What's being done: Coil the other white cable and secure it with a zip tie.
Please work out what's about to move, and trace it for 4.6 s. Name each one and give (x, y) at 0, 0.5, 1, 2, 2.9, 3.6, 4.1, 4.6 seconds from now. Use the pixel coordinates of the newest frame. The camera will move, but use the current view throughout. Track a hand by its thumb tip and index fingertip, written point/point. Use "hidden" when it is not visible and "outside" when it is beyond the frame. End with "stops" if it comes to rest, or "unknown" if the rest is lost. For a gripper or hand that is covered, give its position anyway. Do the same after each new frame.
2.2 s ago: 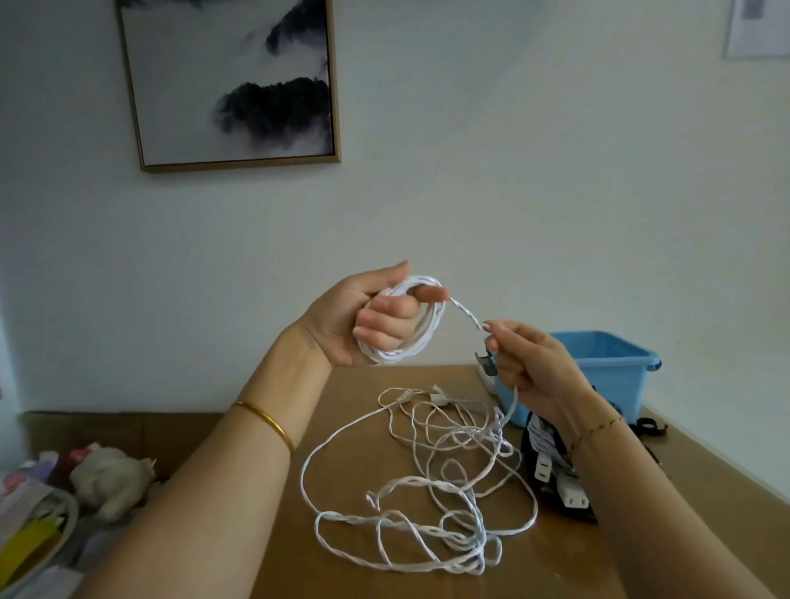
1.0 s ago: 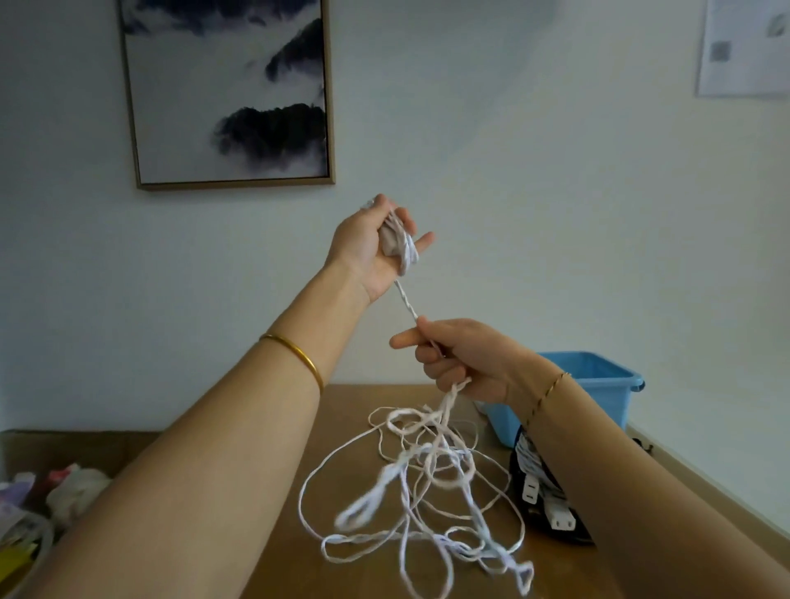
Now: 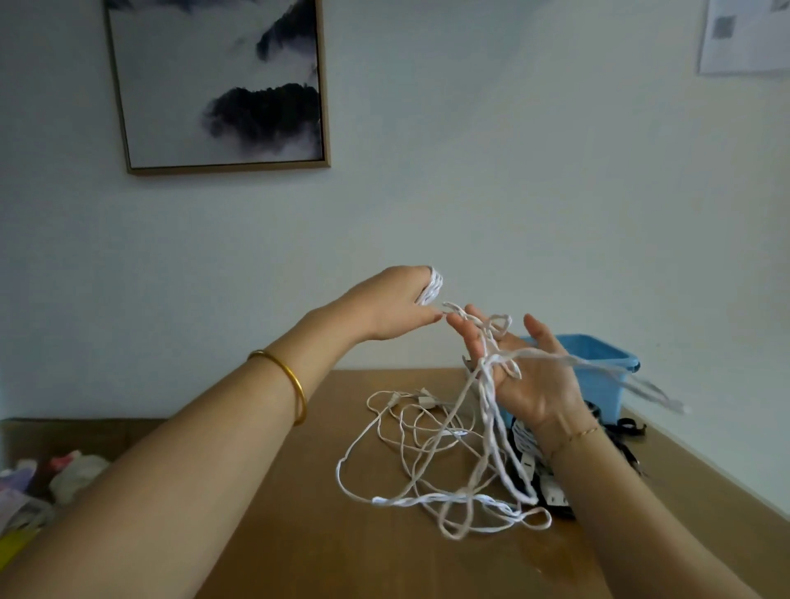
white twisted power cable: (484, 389) (446, 372) (422, 395) (441, 426) (430, 418) (455, 416) (441, 401) (418, 391)
left hand: (441, 306)/(421, 303) (344, 284)/(356, 285) (343, 232)/(348, 233) (435, 298)/(452, 331) (365, 231)/(368, 245) (445, 333)/(419, 339) (400, 298)/(375, 288) (359, 288)/(359, 282)
right hand: (514, 307)/(456, 309) (454, 348)/(433, 359) (475, 395)/(468, 405) (479, 299)/(486, 316) (423, 353)/(417, 383) (470, 341)/(468, 338) (442, 369)/(435, 366) (411, 439)/(420, 451)

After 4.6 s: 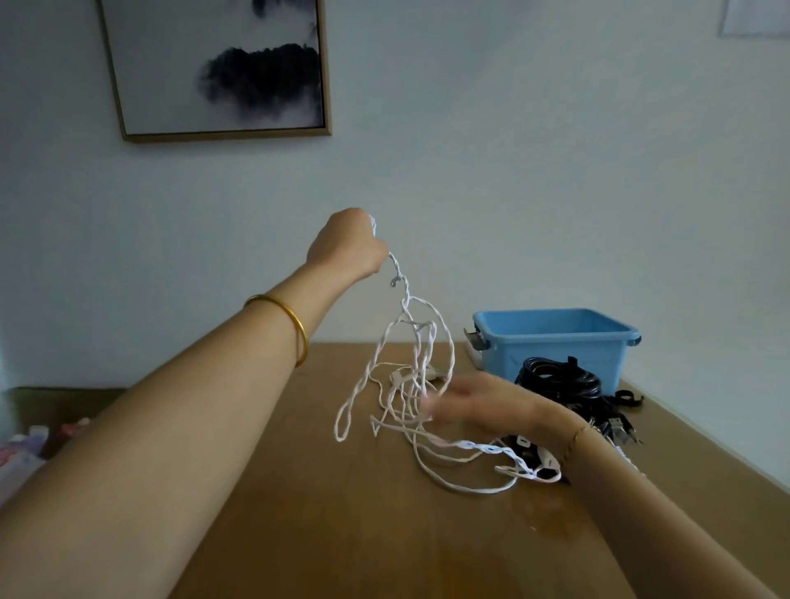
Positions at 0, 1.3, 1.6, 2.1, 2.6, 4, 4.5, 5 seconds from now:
white twisted power cable: (420, 358) (425, 290) (394, 288) (401, 290) (379, 311) (446, 392) (402, 313) (418, 292)
left hand: (361, 257)/(362, 250) (362, 186)/(350, 175) (341, 162)/(331, 152) (344, 169)/(335, 162) (357, 188)/(346, 184) (385, 298)/(383, 307) (377, 192)/(382, 201) (381, 138)/(390, 146)
right hand: (413, 404)/(421, 416) (453, 298)/(437, 297) (480, 303)/(466, 302) (392, 384)/(395, 396) (413, 432)/(416, 444) (421, 324)/(422, 343) (390, 271)/(403, 259) (401, 217)/(384, 230)

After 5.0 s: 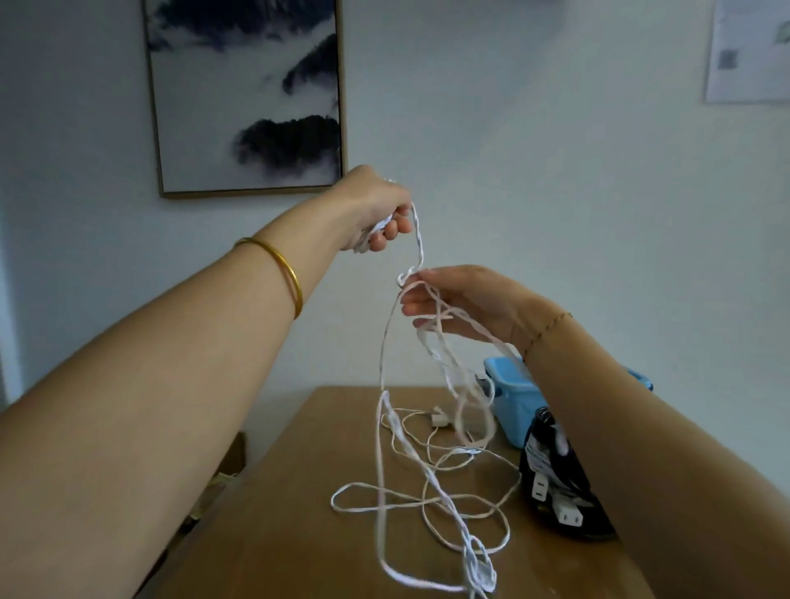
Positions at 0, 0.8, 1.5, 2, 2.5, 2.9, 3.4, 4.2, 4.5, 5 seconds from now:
white twisted power cable: (432, 346) (423, 333) (406, 375) (471, 437) (461, 455) (452, 458) (448, 445) (461, 434) (446, 447) (439, 452)
left hand: (398, 209)/(407, 216) (383, 218)/(394, 220) (376, 223)/(385, 221) (416, 331)/(411, 340) (432, 370)/(432, 385) (401, 358)/(413, 361) (404, 348)/(416, 358) (411, 344)/(423, 350) unknown
right hand: (416, 277)/(400, 289) (442, 328)/(425, 310) (470, 414)/(448, 408) (440, 351)/(436, 353) (464, 371)/(447, 383) (438, 403)/(433, 396) (449, 364)/(437, 375) (463, 352)/(447, 366) (446, 363)/(438, 375) (431, 371)/(429, 381)

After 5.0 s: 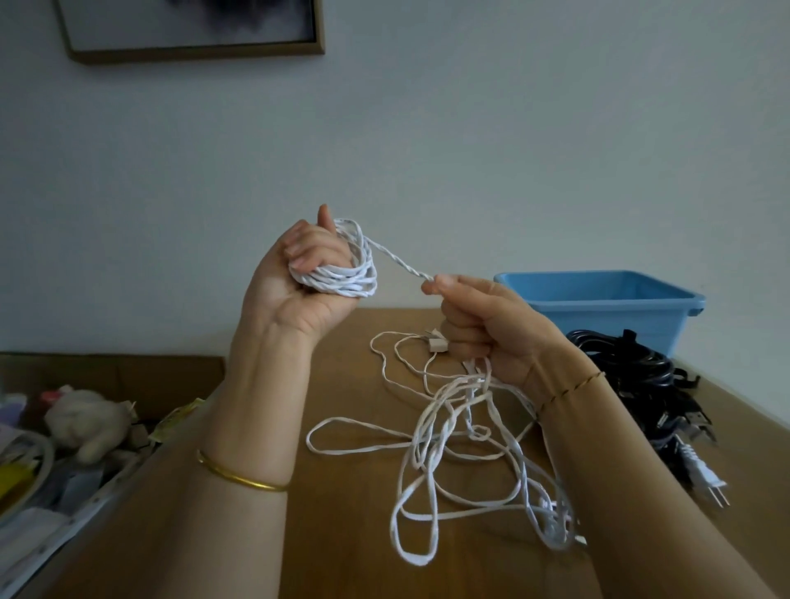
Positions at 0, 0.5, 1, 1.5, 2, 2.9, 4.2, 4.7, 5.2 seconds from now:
white twisted power cable: (444, 389) (475, 387) (424, 394) (474, 366) (459, 346) (429, 314) (393, 435) (431, 401) (467, 386)
left hand: (336, 240)/(352, 223) (327, 221)/(355, 222) (345, 236)/(339, 218) (405, 286)/(389, 284) (398, 283)/(377, 268) (332, 265)/(325, 263) (333, 284)/(329, 285) (384, 321)/(375, 306) (428, 301)/(431, 331)
right hand: (436, 280)/(433, 295) (412, 307)/(413, 346) (381, 361)/(358, 367) (433, 338)/(422, 341) (423, 301)/(427, 295) (463, 289)/(473, 293) (421, 282)/(402, 282) (424, 294)/(422, 306) (429, 273)/(440, 293)

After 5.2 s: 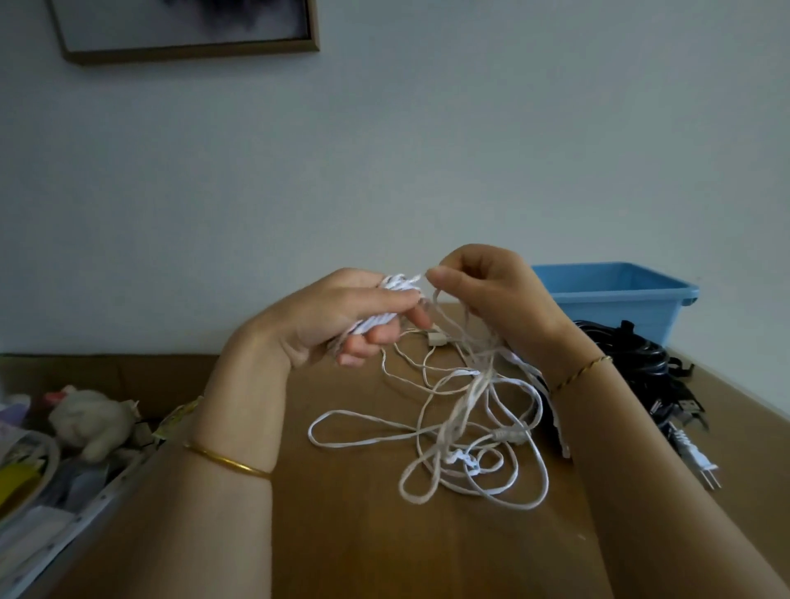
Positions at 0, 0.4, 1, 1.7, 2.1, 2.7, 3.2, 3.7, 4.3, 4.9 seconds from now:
white twisted power cable: (463, 377) (445, 371) (422, 369) (469, 335) (443, 357) (439, 368) (447, 372) (437, 348) (439, 295) (455, 162)
right hand: (425, 268)/(436, 287) (402, 353)/(402, 353) (383, 357)/(376, 338) (500, 261)/(496, 264) (469, 312)/(462, 319) (410, 318)/(416, 311) (421, 325)/(420, 317) (451, 271)/(443, 261) (410, 219)/(410, 212) (481, 54)/(490, 74)

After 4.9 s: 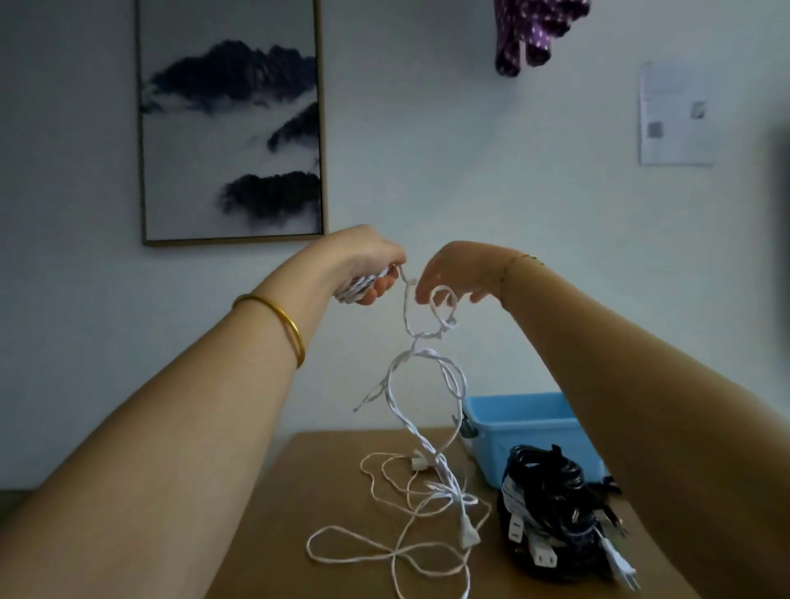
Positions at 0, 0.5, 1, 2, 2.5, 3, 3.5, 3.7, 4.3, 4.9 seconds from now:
white twisted power cable: (413, 352) (401, 349) (413, 384) (415, 420) (428, 419) (430, 434) (433, 446) (420, 450) (422, 451) (431, 469)
left hand: (397, 262)/(396, 277) (378, 261)/(383, 274) (398, 278)/(402, 288) (405, 340)/(393, 358) (382, 335)/(373, 345) (397, 322)/(384, 332) (409, 316)/(399, 325) (387, 295)/(407, 315) (377, 332)/(377, 335) (401, 422)/(400, 403)
right hand: (425, 296)/(431, 304) (419, 290)/(414, 276) (423, 379)/(425, 369) (405, 344)/(400, 352) (402, 347)/(404, 347) (420, 348)/(403, 362) (413, 354)/(405, 373) (410, 378)/(388, 389) (407, 437)/(390, 429) (422, 436)/(431, 412)

